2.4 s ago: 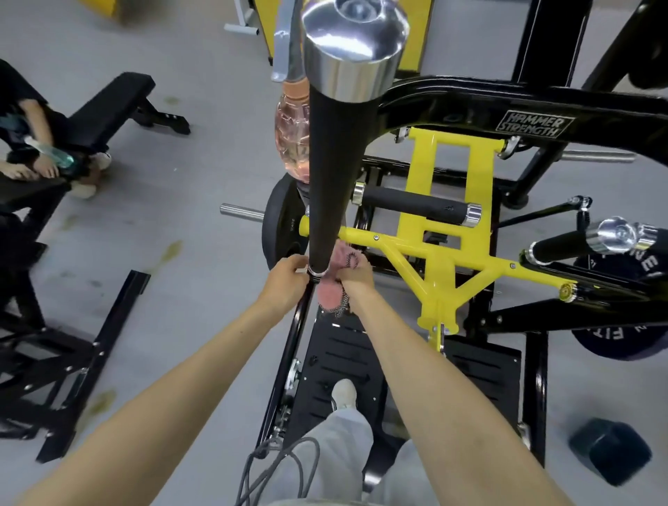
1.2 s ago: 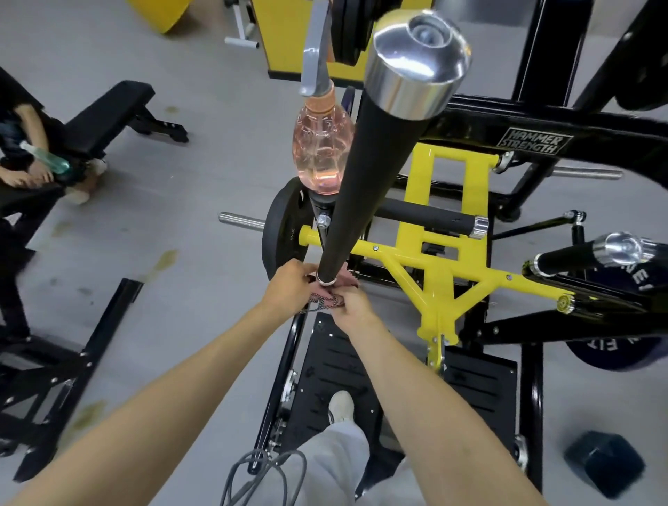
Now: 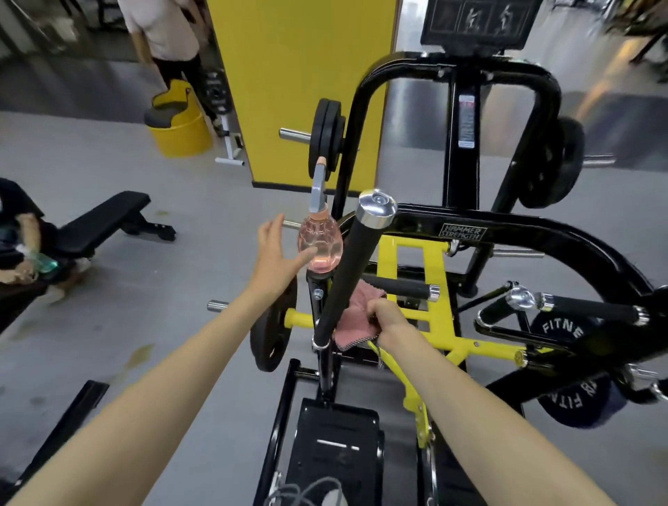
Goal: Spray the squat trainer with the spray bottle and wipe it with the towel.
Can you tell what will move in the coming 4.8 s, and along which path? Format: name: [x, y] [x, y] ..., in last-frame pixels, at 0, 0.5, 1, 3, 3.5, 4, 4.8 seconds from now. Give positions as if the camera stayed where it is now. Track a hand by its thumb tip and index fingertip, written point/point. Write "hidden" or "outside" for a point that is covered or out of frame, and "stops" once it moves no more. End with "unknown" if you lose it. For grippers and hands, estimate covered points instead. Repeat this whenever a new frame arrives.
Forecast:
pink spray bottle: [319, 232] [323, 232] [290, 255] hidden hidden [427, 381] [456, 353]
pink towel: [357, 318] [371, 315] [379, 325] hidden hidden [466, 381] [441, 395]
left hand: [317, 249]/[284, 215] [353, 207]/[324, 165] [300, 225]/[295, 205] unknown
right hand: [366, 319]/[363, 309] [384, 318]/[373, 306] [389, 328]/[381, 320] unknown

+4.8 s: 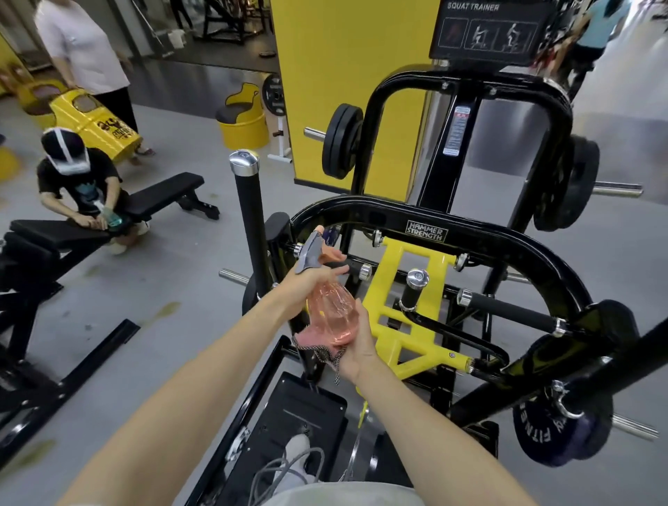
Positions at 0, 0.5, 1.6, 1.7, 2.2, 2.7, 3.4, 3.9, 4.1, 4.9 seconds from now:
pink spray bottle: [329, 303] [320, 308] [290, 197] [287, 189] [270, 184] [268, 186] [270, 193] stops
pink towel: [319, 340] [316, 350] [327, 298] [327, 296] [327, 293] [332, 295] [351, 257] [373, 256] [367, 256] [360, 278]
left hand: [334, 283]/[340, 265] [325, 292]/[336, 263] [315, 200]/[291, 190] [308, 194]/[288, 186] [286, 189]/[255, 183] [283, 194]/[243, 193] [372, 258]/[358, 259] [368, 256]/[364, 254] [354, 257]/[357, 254] [301, 245]/[305, 239]
right hand: [353, 301]/[332, 310] [345, 297]/[322, 306] [323, 293]/[326, 294] [322, 290]/[331, 289] [324, 289]/[328, 288] [330, 292]/[334, 290] [336, 281]/[336, 262] [370, 289]/[372, 278] [364, 273]/[371, 263] [359, 274]/[366, 269]

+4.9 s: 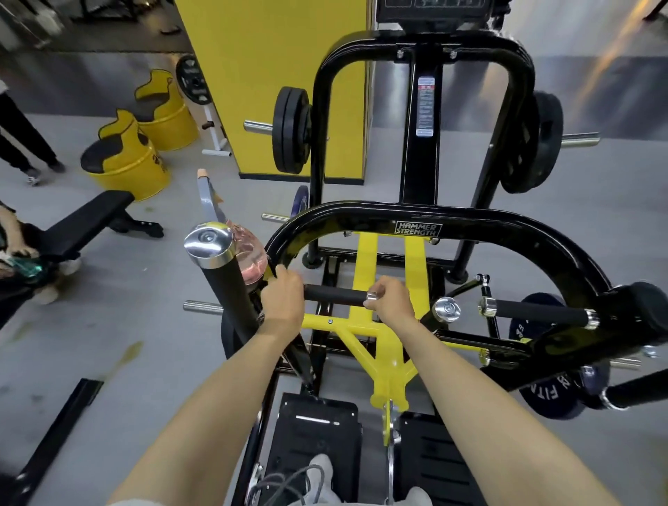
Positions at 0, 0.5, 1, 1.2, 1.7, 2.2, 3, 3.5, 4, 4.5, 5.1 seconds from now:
pink towel: [369, 310] [368, 328] [334, 305] [321, 296] [289, 275] [316, 296] [359, 328] [363, 315] [341, 312] [319, 310] [374, 297]
left hand: [289, 287]/[292, 277] [366, 290]/[368, 293] [363, 284]/[364, 281] [355, 279]/[352, 274] [314, 277]/[313, 270] [349, 276]/[347, 269] [348, 318]/[356, 313] [360, 310]/[364, 294] unknown
right hand: [363, 303]/[371, 296] [375, 304]/[372, 298] [365, 304]/[375, 294] [363, 303]/[375, 291] [365, 301]/[369, 290] [364, 301]/[369, 290] [363, 303]/[362, 297] [365, 300]/[367, 291] [363, 303]/[362, 303] [365, 304]/[364, 303] [381, 319]/[380, 302]

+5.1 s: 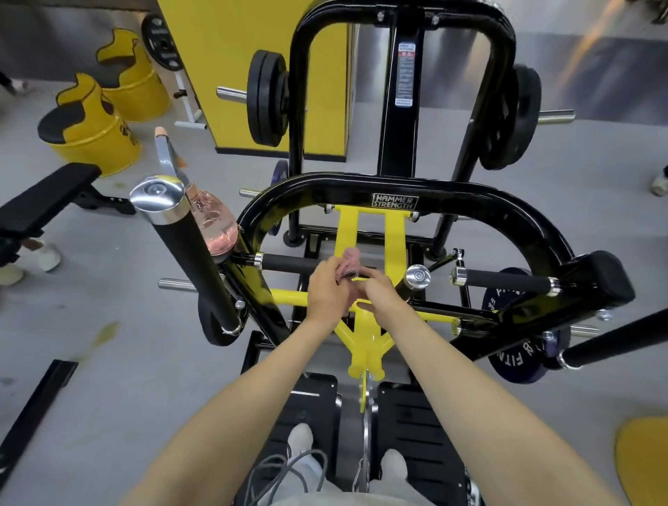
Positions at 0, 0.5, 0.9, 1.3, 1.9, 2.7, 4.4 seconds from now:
pink towel: [348, 267] [313, 270] [318, 264] [321, 259] [348, 264] [317, 261] [269, 269]
left hand: [341, 279]/[347, 268] [359, 264]/[352, 262] [359, 264]/[351, 271] [355, 280]/[348, 275] [330, 294]/[331, 294] [308, 287]/[320, 261] [281, 284]/[285, 275]
right hand: [355, 289]/[355, 273] [360, 296]/[352, 286] [365, 312]/[362, 301] [364, 317]/[353, 309] [362, 305]/[356, 303] [358, 283]/[356, 254] [322, 265]/[310, 257]

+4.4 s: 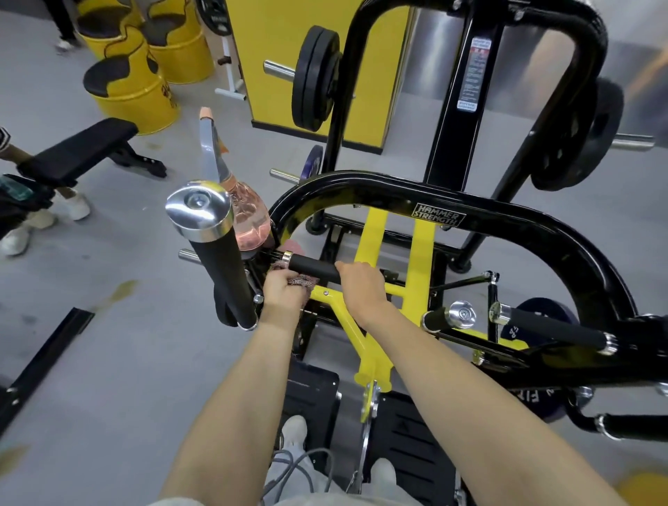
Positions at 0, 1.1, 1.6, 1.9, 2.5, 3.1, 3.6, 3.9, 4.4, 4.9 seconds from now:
pink spray bottle: [243, 209] [243, 209] [243, 209] [243, 209] [198, 231] [156, 252] [161, 317] [148, 344] [158, 353] [180, 300]
pink towel: [295, 269] [320, 269] [334, 328] [329, 300] [299, 277] [301, 292] [297, 301] [291, 306] [299, 275] [243, 215]
left hand: [306, 287]/[311, 278] [320, 284]/[322, 254] [316, 317]/[331, 304] [197, 313]/[207, 303] unknown
right hand: [353, 276]/[342, 265] [328, 296]/[328, 249] [322, 313]/[316, 303] [340, 296]/[325, 283] [315, 278]/[297, 256] [303, 287]/[292, 268] [306, 293]/[294, 275] [304, 306]/[289, 288] [299, 262]/[305, 249] [268, 217]/[258, 215]

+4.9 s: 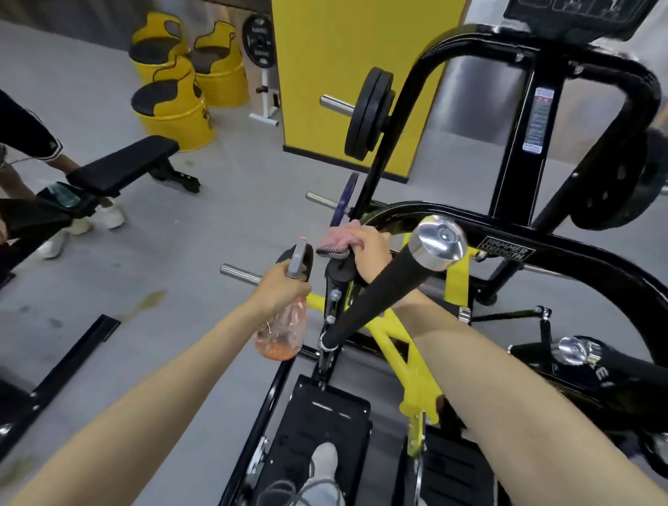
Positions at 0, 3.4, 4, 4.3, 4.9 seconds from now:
pink spray bottle: [284, 318] [281, 369] [315, 475] outside [309, 482]
pink towel: [339, 240] [373, 329] [414, 419] [422, 459] [389, 494]
left hand: [305, 291]/[303, 283] [304, 340]/[302, 329] [332, 437]/[327, 418] [351, 475]/[345, 458] [343, 469]/[348, 442]
right hand: [364, 244]/[353, 241] [387, 327]/[373, 319] [439, 419]/[428, 429] [446, 448]/[442, 467] [415, 494]/[397, 481]

